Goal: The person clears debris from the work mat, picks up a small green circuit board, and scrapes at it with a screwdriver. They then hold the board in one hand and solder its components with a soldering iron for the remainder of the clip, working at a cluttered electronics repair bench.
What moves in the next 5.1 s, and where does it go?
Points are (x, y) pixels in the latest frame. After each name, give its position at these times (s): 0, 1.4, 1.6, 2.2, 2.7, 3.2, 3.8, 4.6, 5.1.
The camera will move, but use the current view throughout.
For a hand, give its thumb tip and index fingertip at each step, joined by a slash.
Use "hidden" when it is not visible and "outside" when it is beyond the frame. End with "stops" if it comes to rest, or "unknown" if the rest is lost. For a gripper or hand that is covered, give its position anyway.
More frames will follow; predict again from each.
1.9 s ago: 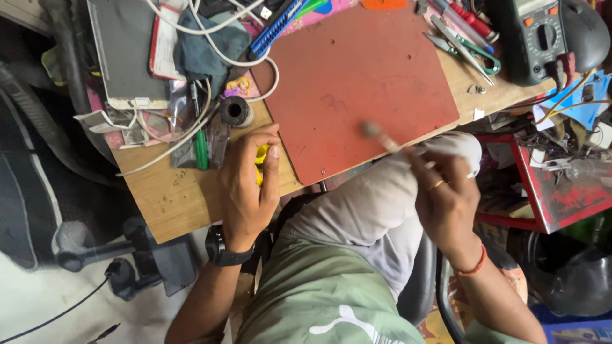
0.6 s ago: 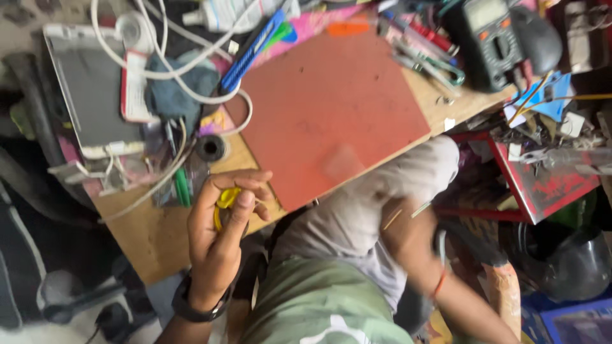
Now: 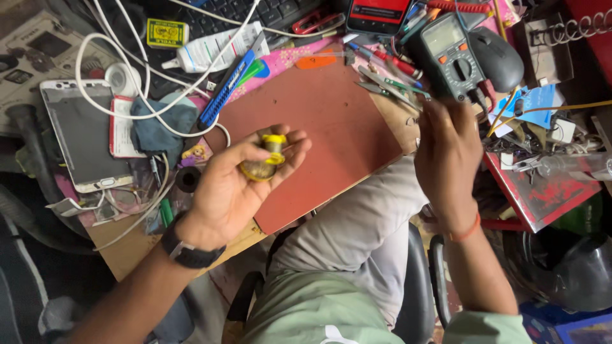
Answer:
yellow solder wire spool: (274, 149) (379, 85) (373, 108) (378, 111) stops
round flux tin: (257, 168) (340, 112) stops
disassembled phone frame: (84, 134) (84, 134) (84, 134) (84, 134) (85, 114) (104, 126) (126, 140) (159, 118) (157, 118)
left hand: (262, 150)/(284, 132) (352, 98)/(353, 86) (295, 72)/(286, 56) (54, 167)/(40, 168) (115, 132)/(49, 112) (110, 128)/(84, 96) (37, 146)/outside (113, 143)/(98, 121) (105, 145)/(108, 138)
right hand: (426, 126)/(426, 111) (378, 100)/(381, 69) (378, 119)/(367, 95) (392, 127)/(399, 95) (344, 158)/(360, 127) (173, 166)/(101, 148) (157, 146)/(123, 143) (183, 139)/(178, 129) (181, 153)/(170, 141)

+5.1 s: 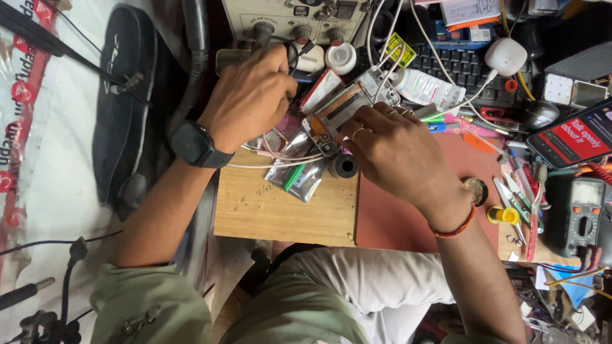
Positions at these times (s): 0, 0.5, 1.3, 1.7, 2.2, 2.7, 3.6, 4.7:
small green circuit board: hidden hidden (427, 189) (484, 232) (473, 235) (466, 233) (458, 236) (436, 225)
left hand: (282, 95)/(289, 92) (281, 116)/(281, 118) (414, 188)/(414, 184) (478, 223)/(487, 222) (454, 234)/(472, 222) (453, 232)/(468, 221) unknown
right hand: (348, 145)/(350, 132) (353, 158)/(352, 146) (425, 197)/(439, 179) (484, 239)/(500, 228) (471, 238)/(485, 233) (464, 242)/(478, 242) (464, 244)/(500, 242) (435, 228)/(447, 224)

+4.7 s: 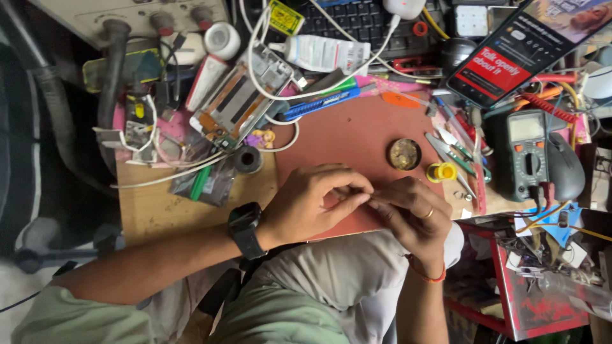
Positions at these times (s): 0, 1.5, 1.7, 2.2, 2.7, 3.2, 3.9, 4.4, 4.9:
small green circuit board: (369, 198) (356, 199) (372, 198) (392, 170) (391, 178) (390, 165) (382, 153) (385, 161) (388, 165)
red-handled screwdriver: (473, 134) (473, 134) (473, 134) (482, 148) (553, 155) (473, 228) (482, 234) (489, 240) (424, 229)
left hand: (362, 199)/(366, 189) (343, 200)/(342, 194) (355, 197)/(355, 191) (377, 179)/(377, 171) (377, 187)/(380, 175) (371, 178)/(375, 167) (359, 166)/(359, 150) (364, 167)/(366, 155) (367, 171)/(371, 161)
right hand: (373, 201)/(382, 194) (470, 188)/(476, 178) (485, 154)/(483, 145) (474, 146)/(486, 160) (558, 186)/(570, 183) (442, 227)/(488, 230) (390, 175)/(396, 165) (471, 231)/(453, 219) (402, 217)/(414, 200)

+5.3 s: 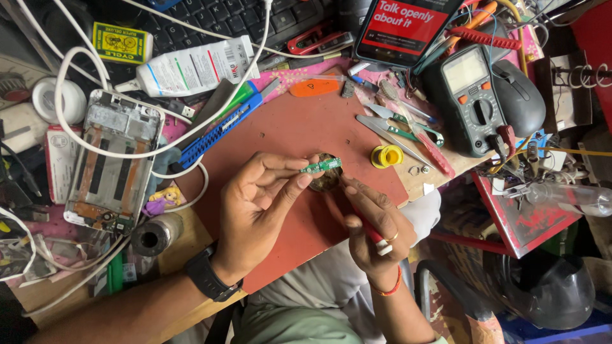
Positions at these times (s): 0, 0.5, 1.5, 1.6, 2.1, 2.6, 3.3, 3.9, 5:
small green circuit board: (322, 165) (323, 166) (326, 169) (329, 171) stops
red-handled screwdriver: (371, 229) (369, 219) (410, 232) (402, 239) (363, 244) (361, 241) (364, 243) (365, 242) (360, 241)
left hand: (302, 182)/(303, 166) (304, 180)/(305, 166) (308, 187)/(308, 172) (310, 190)/(310, 173) (312, 191)/(315, 174) stops
right hand: (343, 210)/(356, 190) (343, 201)/(356, 184) (404, 235)/(404, 208) (394, 238)/(396, 215) (347, 226)/(355, 218) (344, 222)/(353, 217) (345, 223)/(353, 218) (347, 224)/(355, 217) (342, 217)/(346, 217)

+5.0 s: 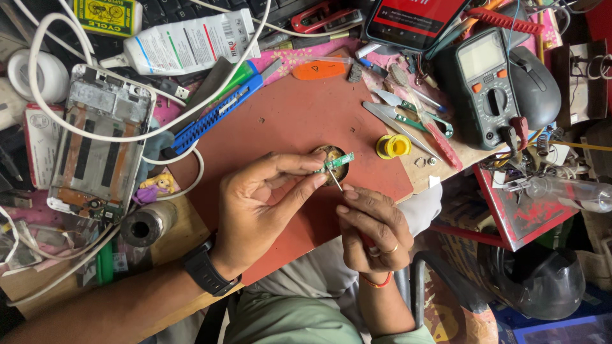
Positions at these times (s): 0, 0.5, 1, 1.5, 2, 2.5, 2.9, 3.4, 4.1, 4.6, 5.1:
red-handled screwdriver: (364, 234) (366, 234) (366, 235) (367, 234) (369, 234) (371, 227) (370, 226) (372, 225) (386, 223) (383, 207) (383, 205)
right hand: (343, 208)/(348, 208) (344, 210)/(349, 210) (345, 212)/(353, 211) (349, 217)/(359, 211) (350, 217)/(358, 211) (348, 207)/(364, 206) (349, 206)/(361, 202) (355, 206)/(365, 200) (370, 201)/(381, 198) (364, 189)/(372, 182) (362, 189)/(369, 182)

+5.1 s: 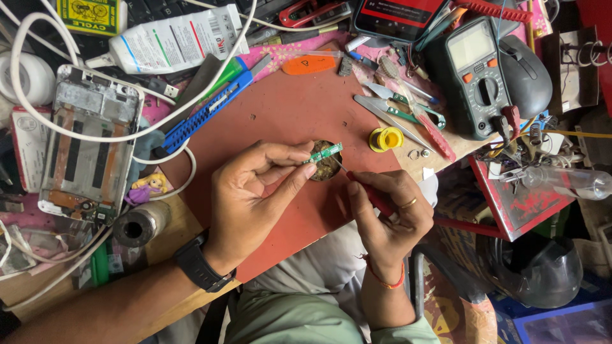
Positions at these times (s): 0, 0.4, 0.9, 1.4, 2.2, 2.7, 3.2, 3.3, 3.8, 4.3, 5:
small green circuit board: (324, 153) (323, 151) (326, 157) (327, 165) (325, 166) (325, 167) (326, 167) (325, 167) (325, 166) (328, 158) (326, 156)
red-handled screwdriver: (378, 199) (387, 209) (379, 212) (377, 213) (378, 214) (376, 211) (379, 211) (380, 212) (380, 211) (372, 211) (372, 215)
right hand: (356, 183)/(364, 176) (367, 190)/(375, 187) (358, 194)/(372, 191) (355, 196)/(368, 193) (355, 197)/(369, 194) (354, 195)/(364, 190) (356, 195)/(368, 191) (358, 195)/(369, 192) (357, 195)/(371, 193) (350, 194)/(369, 193) (345, 196)/(364, 197)

